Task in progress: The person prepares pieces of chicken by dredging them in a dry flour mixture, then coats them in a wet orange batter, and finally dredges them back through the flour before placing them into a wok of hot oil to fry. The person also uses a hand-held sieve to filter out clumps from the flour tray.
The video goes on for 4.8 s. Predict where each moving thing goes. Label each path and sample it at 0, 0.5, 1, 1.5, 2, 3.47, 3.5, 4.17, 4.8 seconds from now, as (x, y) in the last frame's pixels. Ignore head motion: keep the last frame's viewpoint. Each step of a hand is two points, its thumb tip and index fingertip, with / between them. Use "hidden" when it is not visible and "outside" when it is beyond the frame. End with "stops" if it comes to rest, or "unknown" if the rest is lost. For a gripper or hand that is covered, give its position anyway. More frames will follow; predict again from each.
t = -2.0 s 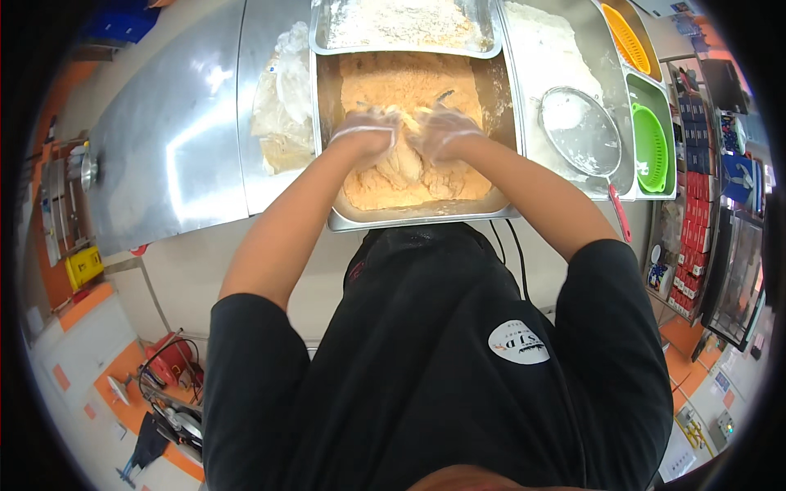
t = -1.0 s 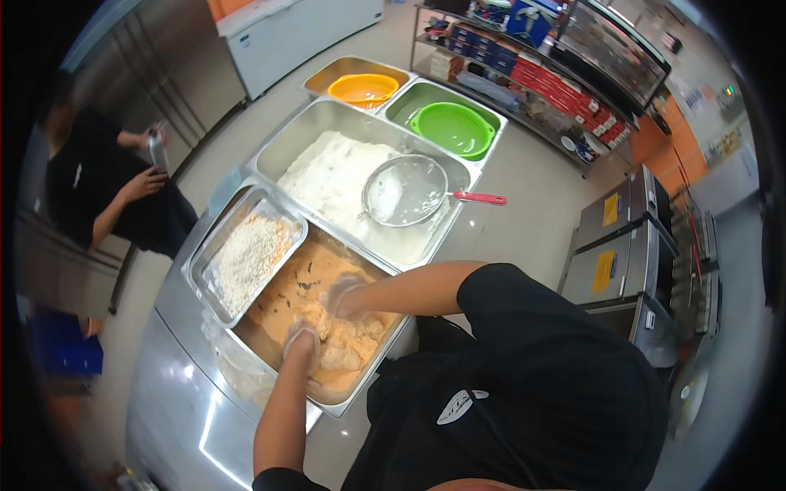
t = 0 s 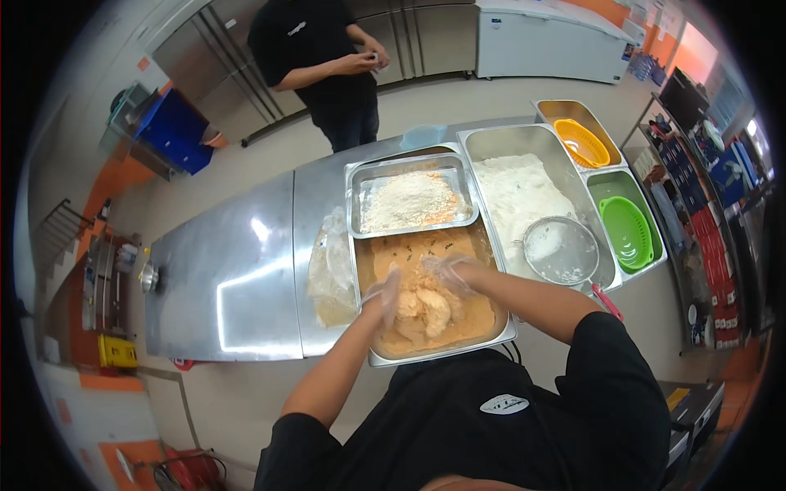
flour-coated chicken pieces: (421, 309) (438, 317) (447, 302) (444, 290) (444, 315) (433, 313) (429, 318) (428, 295) (433, 313)
left hand: (393, 268)/(403, 281) (419, 286)/(416, 293) (409, 278)/(414, 289) (418, 270)/(417, 270) (426, 255)/(421, 254) (431, 263)/(421, 277) (434, 269)/(422, 280) (407, 273)/(417, 278) (413, 280)/(419, 290)
right hand: (426, 271)/(428, 269) (432, 293)/(432, 295) (451, 268)/(452, 274) (459, 252)/(452, 261) (420, 267)/(426, 254) (442, 283)/(443, 278) (439, 282)/(440, 278) (429, 272)/(429, 272) (427, 268)/(422, 275)

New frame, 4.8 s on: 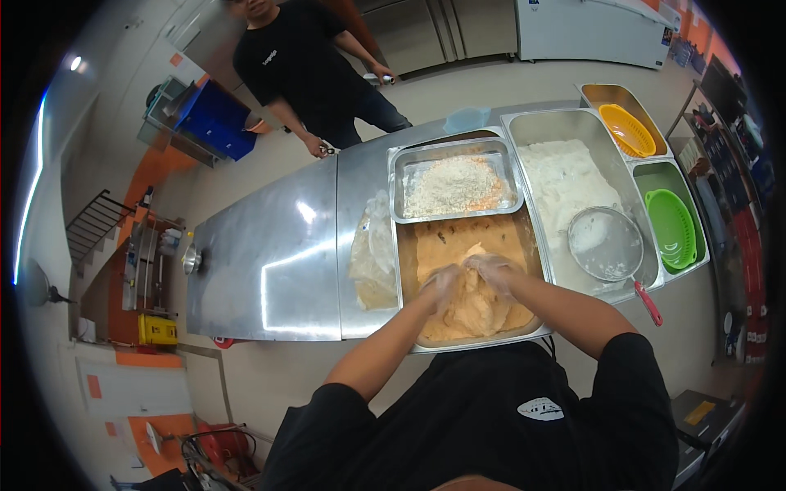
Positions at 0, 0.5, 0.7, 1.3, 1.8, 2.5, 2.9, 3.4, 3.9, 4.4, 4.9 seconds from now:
flour-coated chicken pieces: (473, 300) (472, 307) (472, 307) (473, 306) (470, 305) (470, 295) (473, 300) (474, 294) (469, 281) (466, 274) (466, 298)
left hand: (454, 265)/(461, 275) (442, 255)/(436, 252) (439, 249)/(435, 247) (458, 247)/(457, 255) (464, 256)/(469, 262) (463, 254)/(478, 261) (467, 270)/(454, 267) (464, 271)/(454, 271) (443, 246)/(450, 253) (447, 250)/(462, 251) (451, 252)/(454, 263)
right hand: (469, 253)/(464, 260) (461, 232)/(466, 226) (445, 247)/(451, 240) (458, 254)/(467, 254) (475, 260)/(476, 261) (475, 252)/(470, 256) (488, 265)/(482, 272) (488, 264)/(485, 263) (489, 253)/(487, 254) (484, 243)/(479, 245) (478, 256)/(480, 259)

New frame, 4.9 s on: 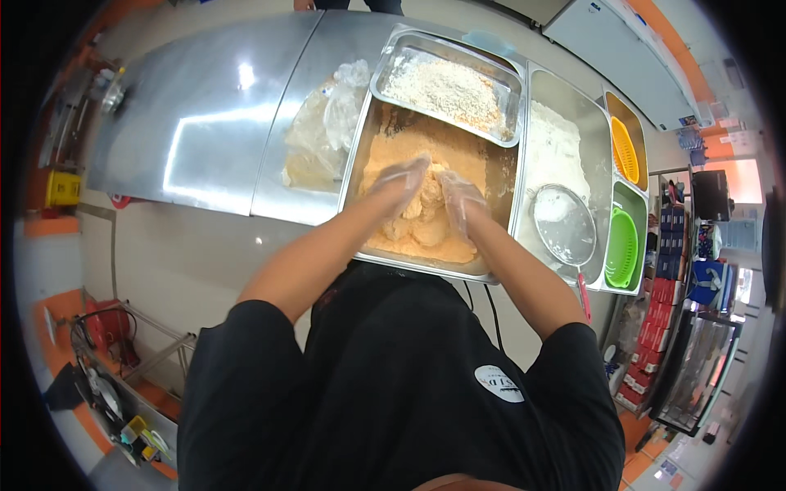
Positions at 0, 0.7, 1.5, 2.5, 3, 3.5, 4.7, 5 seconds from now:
flour-coated chicken pieces: (421, 206) (429, 199) (435, 173) (476, 136) (423, 201) (447, 184) (426, 206) (426, 206)
left hand: (423, 152)/(414, 164) (413, 158)/(419, 165) (416, 135)/(417, 146) (454, 128)/(454, 107) (416, 142)/(398, 146) (440, 142)/(445, 148) (401, 128)/(411, 108) (418, 157)/(429, 133)
right hand: (445, 170)/(442, 174) (444, 168)/(440, 168) (471, 176)/(465, 170) (486, 151)/(485, 132) (468, 182)/(466, 182) (469, 155)/(459, 148) (512, 244)/(501, 243) (513, 382)/(510, 379)

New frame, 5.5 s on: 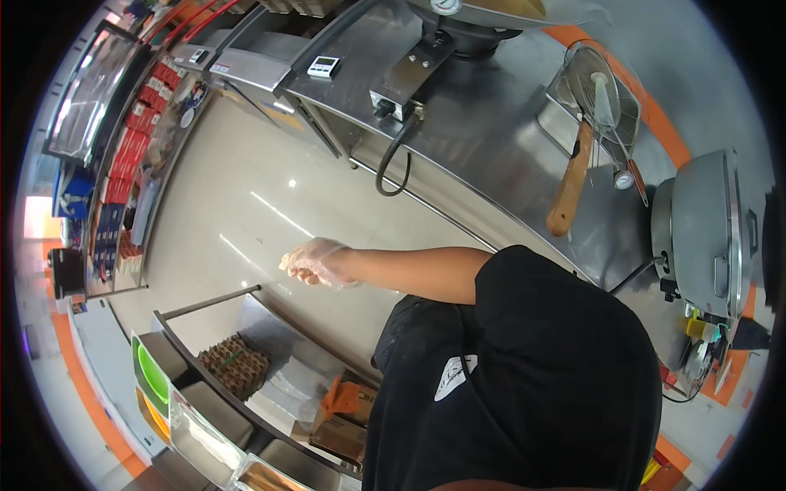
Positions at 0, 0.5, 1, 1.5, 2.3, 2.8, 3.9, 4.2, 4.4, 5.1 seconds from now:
left hand: (288, 470)/(278, 478) (306, 475)/(303, 482) (303, 482)/(302, 480) (287, 485)/(286, 482) (296, 474)/(298, 469) (298, 475)/(301, 469) (298, 465)/(304, 461) (303, 459)/(308, 454) (298, 464)/(306, 460) (284, 479)/(283, 475)
right hand: (286, 260)/(286, 265) (239, 421)/(233, 418) (270, 463)/(269, 463) (269, 464)/(268, 461) (275, 461)/(274, 458) (272, 461)/(272, 460) (275, 463)/(270, 456) (272, 455)/(269, 453) (261, 463)/(260, 467) (264, 457)/(263, 453)

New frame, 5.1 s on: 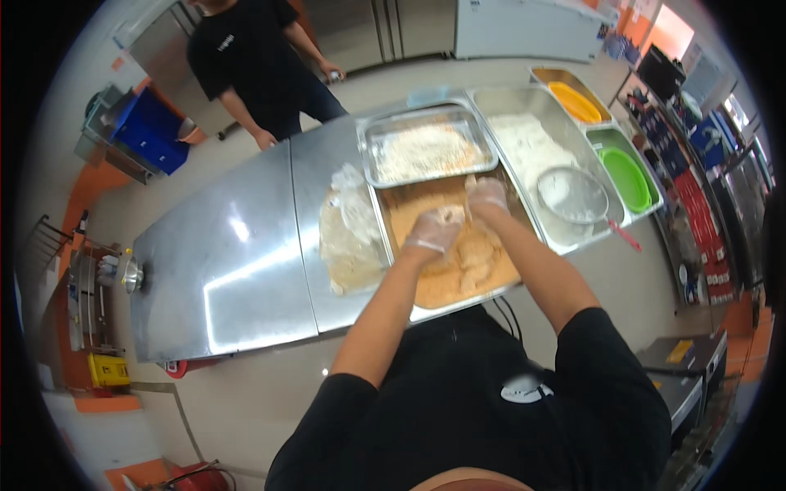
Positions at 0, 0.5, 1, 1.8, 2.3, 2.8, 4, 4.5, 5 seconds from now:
left hand: (457, 217)/(454, 214) (467, 224)/(466, 224) (463, 225)/(464, 222) (462, 229)/(462, 224) (463, 229)/(462, 227) (421, 201)/(415, 201) (424, 205)/(418, 201) (421, 220)/(422, 208) (417, 225)/(417, 213)
right hand: (469, 190)/(471, 190) (463, 179)/(470, 192) (458, 183)/(460, 188) (444, 179)/(452, 190) (448, 178)/(443, 191) (442, 176)/(443, 180) (435, 201)/(438, 207) (446, 206)/(453, 205) (446, 214)/(455, 210)

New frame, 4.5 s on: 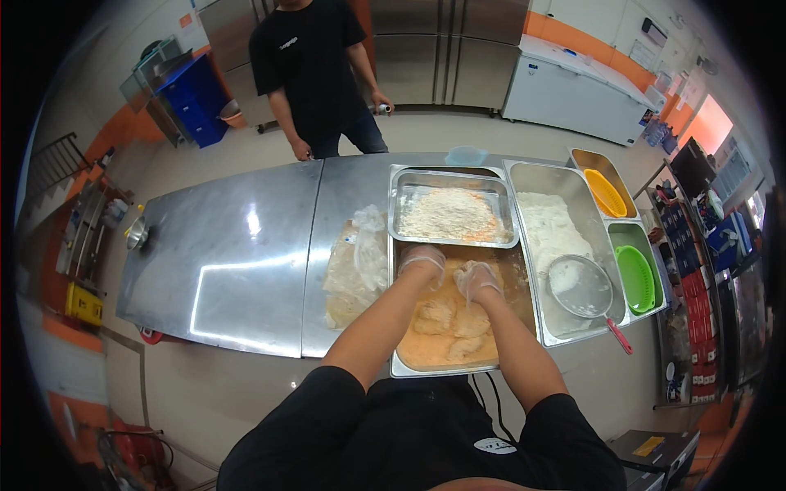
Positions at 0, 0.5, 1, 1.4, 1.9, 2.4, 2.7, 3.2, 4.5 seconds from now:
flour-coated chicken pieces: (454, 324) (454, 324) (454, 324) (454, 324) (454, 324) (454, 324) (457, 324) (463, 324) (471, 309)
left hand: (429, 276)/(434, 264) (424, 280)/(428, 268) (431, 267)/(430, 265) (430, 268)/(429, 265) (429, 273)/(428, 270) (445, 271)/(441, 267) (466, 270)/(456, 283) (456, 286)/(452, 293) (445, 267)/(442, 275)

